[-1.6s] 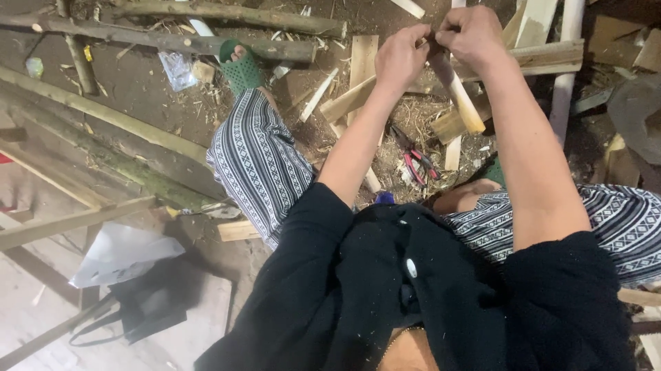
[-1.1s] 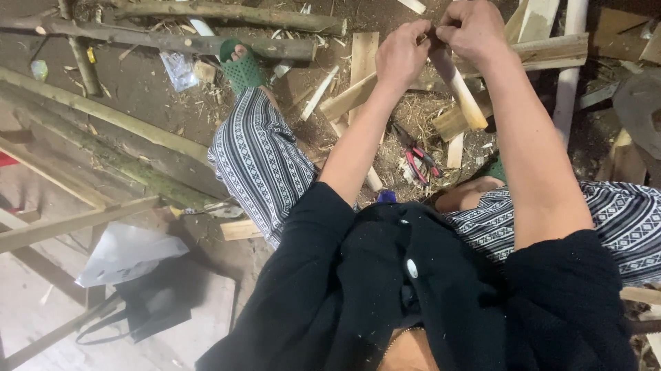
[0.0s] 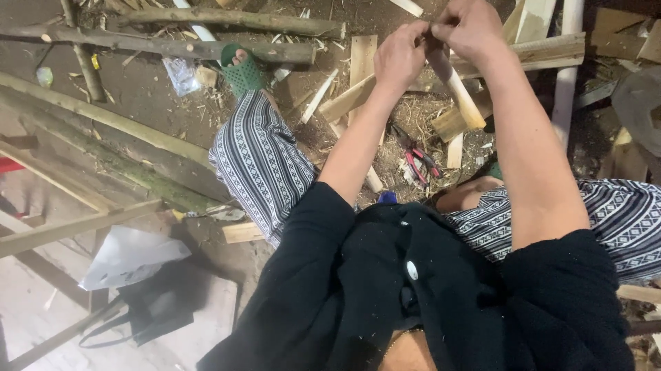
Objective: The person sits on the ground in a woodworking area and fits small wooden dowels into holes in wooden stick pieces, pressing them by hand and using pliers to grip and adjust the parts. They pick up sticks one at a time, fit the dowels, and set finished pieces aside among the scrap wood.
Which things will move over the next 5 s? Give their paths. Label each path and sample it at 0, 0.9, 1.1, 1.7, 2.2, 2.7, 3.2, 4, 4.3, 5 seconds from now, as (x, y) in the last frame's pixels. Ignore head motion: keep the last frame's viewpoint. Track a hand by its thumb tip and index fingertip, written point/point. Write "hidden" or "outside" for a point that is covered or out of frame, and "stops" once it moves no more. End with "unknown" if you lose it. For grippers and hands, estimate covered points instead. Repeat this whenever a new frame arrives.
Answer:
wooden slat with two round legs: (458, 90) (445, 87) (450, 90) (455, 87) (460, 84) (457, 81) (454, 74) (450, 74) (451, 74) (433, 58)
red-handled pliers: (413, 155) (413, 155) (413, 155) (413, 155) (414, 150) (408, 152) (407, 154) (419, 103) (407, 101) (443, 77)
left hand: (427, 37)/(428, 30) (426, 43)/(420, 41) (429, 45)/(419, 44) unknown
right hand: (441, 31)/(441, 29) (486, 138)/(481, 128) (460, 160)/(462, 152) (467, 155)/(475, 153) (419, 161)/(428, 152) (418, 167)/(419, 168) (418, 170)/(410, 163) (423, 139)/(420, 118) (402, 135)/(401, 116) (435, 115)/(449, 84)

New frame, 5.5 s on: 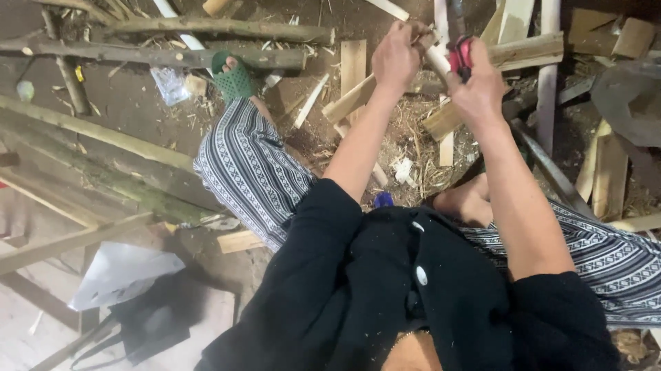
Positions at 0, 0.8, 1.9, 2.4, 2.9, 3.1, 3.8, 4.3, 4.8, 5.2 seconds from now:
wooden slat with two round legs: (439, 64) (434, 56) (444, 76) (456, 92) (457, 93) (457, 95) (454, 95) (453, 95) (454, 92) (434, 66)
red-handled pliers: (461, 49) (449, 58) (480, 52) (458, 6) (459, 5) (457, 6) (456, 8) (456, 7) (460, 4) (453, 50)
right hand: (453, 79)/(456, 55) (454, 82)/(453, 59) (451, 81)/(484, 37) (443, 37)/outside (444, 38)/outside (444, 38)/outside (443, 40)/outside (440, 42)/outside (441, 30)/outside (447, 82)/(454, 47)

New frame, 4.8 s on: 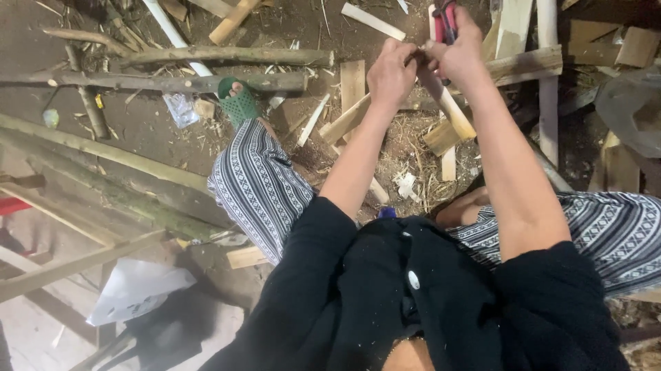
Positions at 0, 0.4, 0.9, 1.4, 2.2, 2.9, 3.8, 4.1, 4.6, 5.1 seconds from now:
wooden slat with two round legs: (446, 101) (426, 77) (427, 80) (427, 77) (423, 78) (440, 96) (444, 102) (434, 88) (434, 81) (425, 84)
red-handled pliers: (444, 19) (439, 61) (447, 60) (441, 61) (434, 74) (500, 44) (416, 175) (427, 179) stops
left hand: (411, 56)/(417, 52) (416, 52)/(413, 58) (416, 54)/(412, 54) (418, 55)/(414, 56) (411, 55)/(412, 57) (419, 56)/(420, 60) (424, 61)/(419, 63) stops
right hand: (430, 43)/(446, 6) (438, 92)/(442, 58) (438, 88)/(442, 57) (440, 91)/(438, 61) (439, 100)/(437, 82) (473, 77)/(482, 47) (418, 187)/(421, 175) (443, 101)/(449, 76) (434, 89)/(438, 62) (437, 86)/(430, 57)

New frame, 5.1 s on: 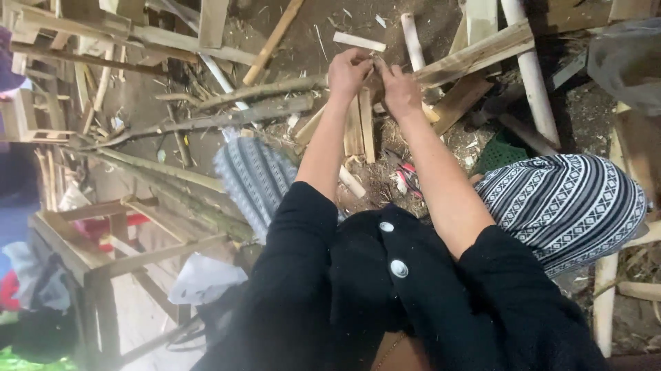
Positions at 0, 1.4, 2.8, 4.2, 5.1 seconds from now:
wooden slat with two round legs: (378, 82) (386, 71) (394, 80) (397, 87) (414, 99)
left hand: (370, 65)/(367, 60) (376, 56)/(377, 55) (373, 69)/(370, 65) (373, 73)/(369, 68) (377, 74)/(376, 79)
right hand: (392, 82)/(377, 58) (403, 85)/(387, 51) (406, 94)/(390, 60) (382, 65)/(380, 63) (511, 56)/(513, 51)

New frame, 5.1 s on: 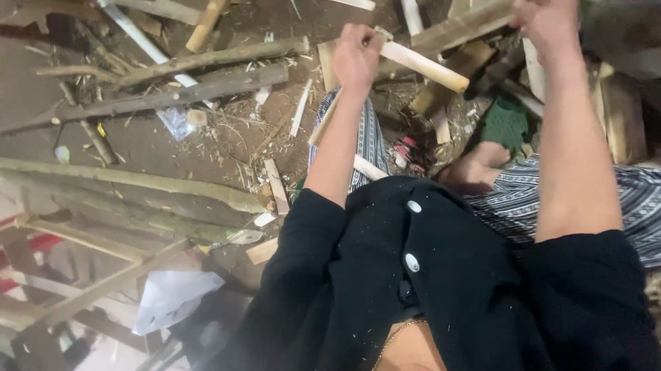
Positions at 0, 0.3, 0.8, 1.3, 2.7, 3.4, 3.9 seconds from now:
wooden slat with two round legs: (419, 64) (421, 67) (413, 61) (415, 59) (399, 54) stops
hammer with wooden handle: (527, 100) (527, 100) (550, 123) (555, 112) (376, 25) (371, 32) (373, 32)
right hand: (518, 13)/(518, 7) (516, 102)/(518, 86) (515, 95)/(518, 72) (521, 85)/(522, 63) (411, 34)/(411, 15) (409, 43)/(407, 21) (408, 44)/(410, 20)

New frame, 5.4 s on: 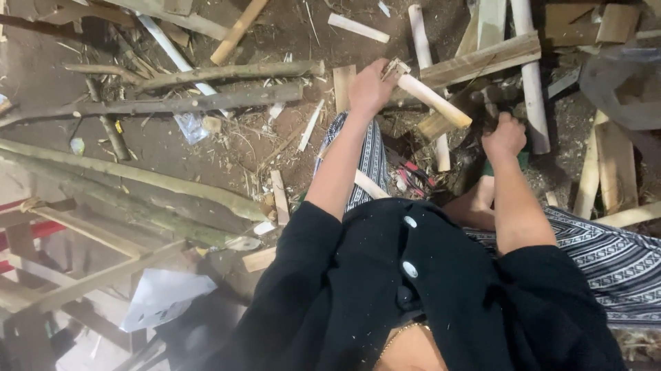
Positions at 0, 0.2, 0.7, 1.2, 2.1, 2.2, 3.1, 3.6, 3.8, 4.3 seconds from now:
wooden slat with two round legs: (430, 98) (430, 100) (417, 88) (416, 86) (418, 85) (417, 86) (410, 82) (409, 82) (412, 83) (434, 100)
hammer with wooden handle: (493, 118) (496, 133) stops
left hand: (396, 75)/(384, 61) (396, 74)/(385, 63) (398, 73)/(381, 59) (399, 69)/(394, 59) (399, 68)/(391, 55) (399, 67)/(381, 49) (397, 69)/(392, 60) (395, 70)/(391, 71) stops
right hand: (490, 129)/(500, 122) (490, 100)/(497, 94) (427, 106)/(427, 83) (425, 106)/(429, 83) (430, 103)/(430, 80) (431, 102)/(429, 78) (421, 94)/(410, 62) (421, 96)/(409, 63) (422, 97)/(412, 59) (489, 144)/(504, 135)

